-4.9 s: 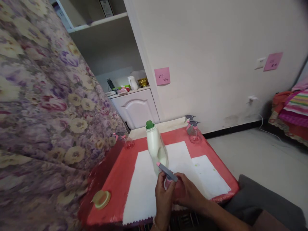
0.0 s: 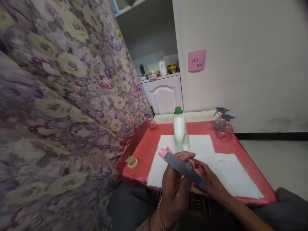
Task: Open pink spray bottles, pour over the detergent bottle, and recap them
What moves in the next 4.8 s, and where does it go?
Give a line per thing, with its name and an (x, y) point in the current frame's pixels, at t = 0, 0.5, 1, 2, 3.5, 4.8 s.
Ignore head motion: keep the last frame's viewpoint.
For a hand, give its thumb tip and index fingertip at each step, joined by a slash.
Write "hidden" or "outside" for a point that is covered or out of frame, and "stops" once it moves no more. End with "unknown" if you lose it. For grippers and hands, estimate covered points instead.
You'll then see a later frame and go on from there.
grey and pink trigger spray head: (183, 168) (170, 155) (162, 159) (159, 161) stops
left hand: (187, 175)/(187, 159) (168, 160)/(170, 158) (157, 162)/(162, 162) (155, 166)/(158, 159) (153, 162)/(155, 157) (153, 165)/(154, 157)

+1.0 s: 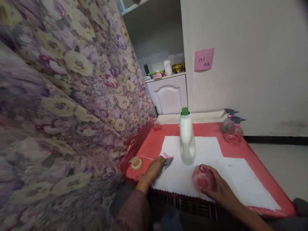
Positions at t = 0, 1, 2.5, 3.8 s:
left hand: (162, 164)/(167, 164) (160, 167)/(163, 160) (158, 164)/(160, 158) (158, 166)/(158, 159)

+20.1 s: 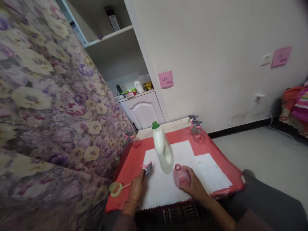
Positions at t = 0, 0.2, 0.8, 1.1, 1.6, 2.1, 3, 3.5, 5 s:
grey and pink trigger spray head: hidden (145, 166) (152, 156) (163, 156) (174, 161) (176, 159) stops
right hand: (182, 184)/(184, 167) (182, 183)/(183, 167) (181, 184)/(183, 166) (181, 185)/(183, 166) (182, 185)/(183, 166) (182, 185)/(183, 166) (179, 170)/(177, 162) (179, 169)/(177, 165) (176, 167)/(177, 163)

